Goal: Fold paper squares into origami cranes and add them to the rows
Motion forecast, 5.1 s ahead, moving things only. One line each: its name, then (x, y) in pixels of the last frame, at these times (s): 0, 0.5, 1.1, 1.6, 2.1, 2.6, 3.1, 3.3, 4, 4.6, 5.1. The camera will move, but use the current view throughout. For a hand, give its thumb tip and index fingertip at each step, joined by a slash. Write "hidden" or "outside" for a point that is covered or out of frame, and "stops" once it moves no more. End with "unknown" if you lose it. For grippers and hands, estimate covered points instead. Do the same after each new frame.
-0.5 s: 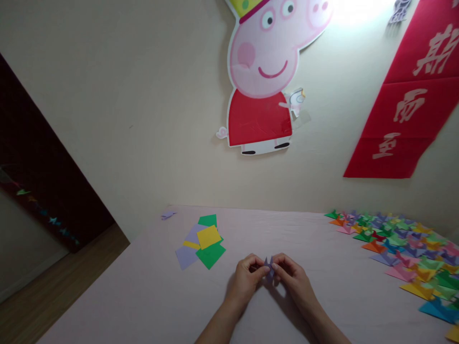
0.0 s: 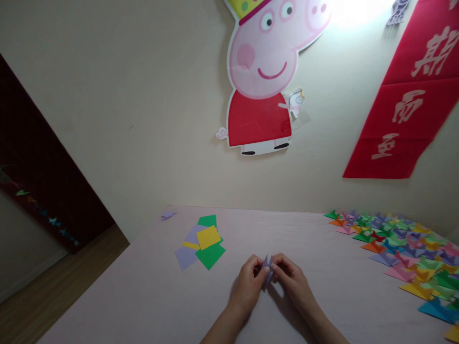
left hand: (270, 267)/(268, 273) (269, 267)/(266, 272) (265, 265)/(265, 270) (265, 264)/(263, 267) (266, 264)/(265, 266) (266, 263)/(265, 266) (268, 263)/(265, 267) (267, 262)/(265, 263) (266, 268)/(266, 272) (269, 269)/(269, 276) (271, 274)/(270, 280)

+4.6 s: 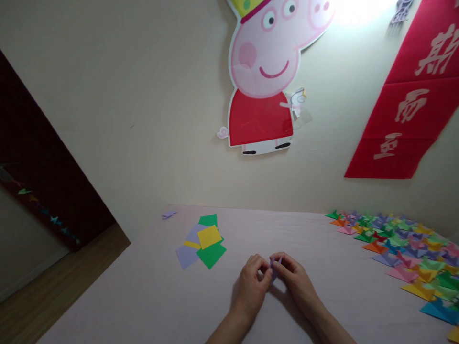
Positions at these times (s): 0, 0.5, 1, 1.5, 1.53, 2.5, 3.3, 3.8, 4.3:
left hand: (270, 269)/(269, 275) (272, 273)/(271, 279) (270, 265)/(268, 265) (270, 264)/(270, 266) (270, 265)/(270, 267) (270, 261)/(268, 268) (270, 266)/(270, 268) (275, 269)/(274, 272) (267, 256)/(261, 267)

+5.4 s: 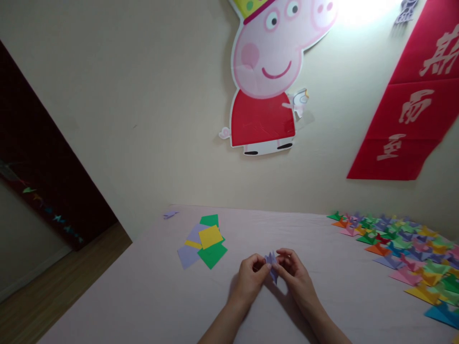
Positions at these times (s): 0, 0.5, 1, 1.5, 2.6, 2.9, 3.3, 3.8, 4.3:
left hand: (271, 265)/(266, 270) (269, 261)/(266, 266) (271, 264)/(267, 266) (270, 265)/(260, 262) (279, 276)/(274, 283) (275, 269)/(273, 276) (275, 269)/(270, 279) (270, 263)/(271, 267) (272, 265)/(274, 262)
right hand: (275, 262)/(278, 253) (275, 262)/(276, 255) (274, 261)/(276, 267) (272, 262)/(280, 263) (277, 263)/(281, 273) (277, 261)/(281, 272) (277, 260)/(283, 274) (279, 258)/(279, 263) (272, 265)/(270, 267)

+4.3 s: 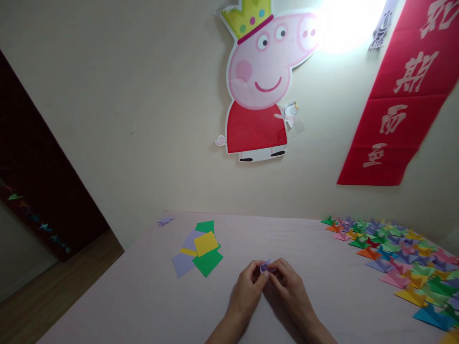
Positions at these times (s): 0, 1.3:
purple origami crane: (264, 267) (347, 245)
right hand: (267, 272)/(265, 274) (353, 242)/(355, 247)

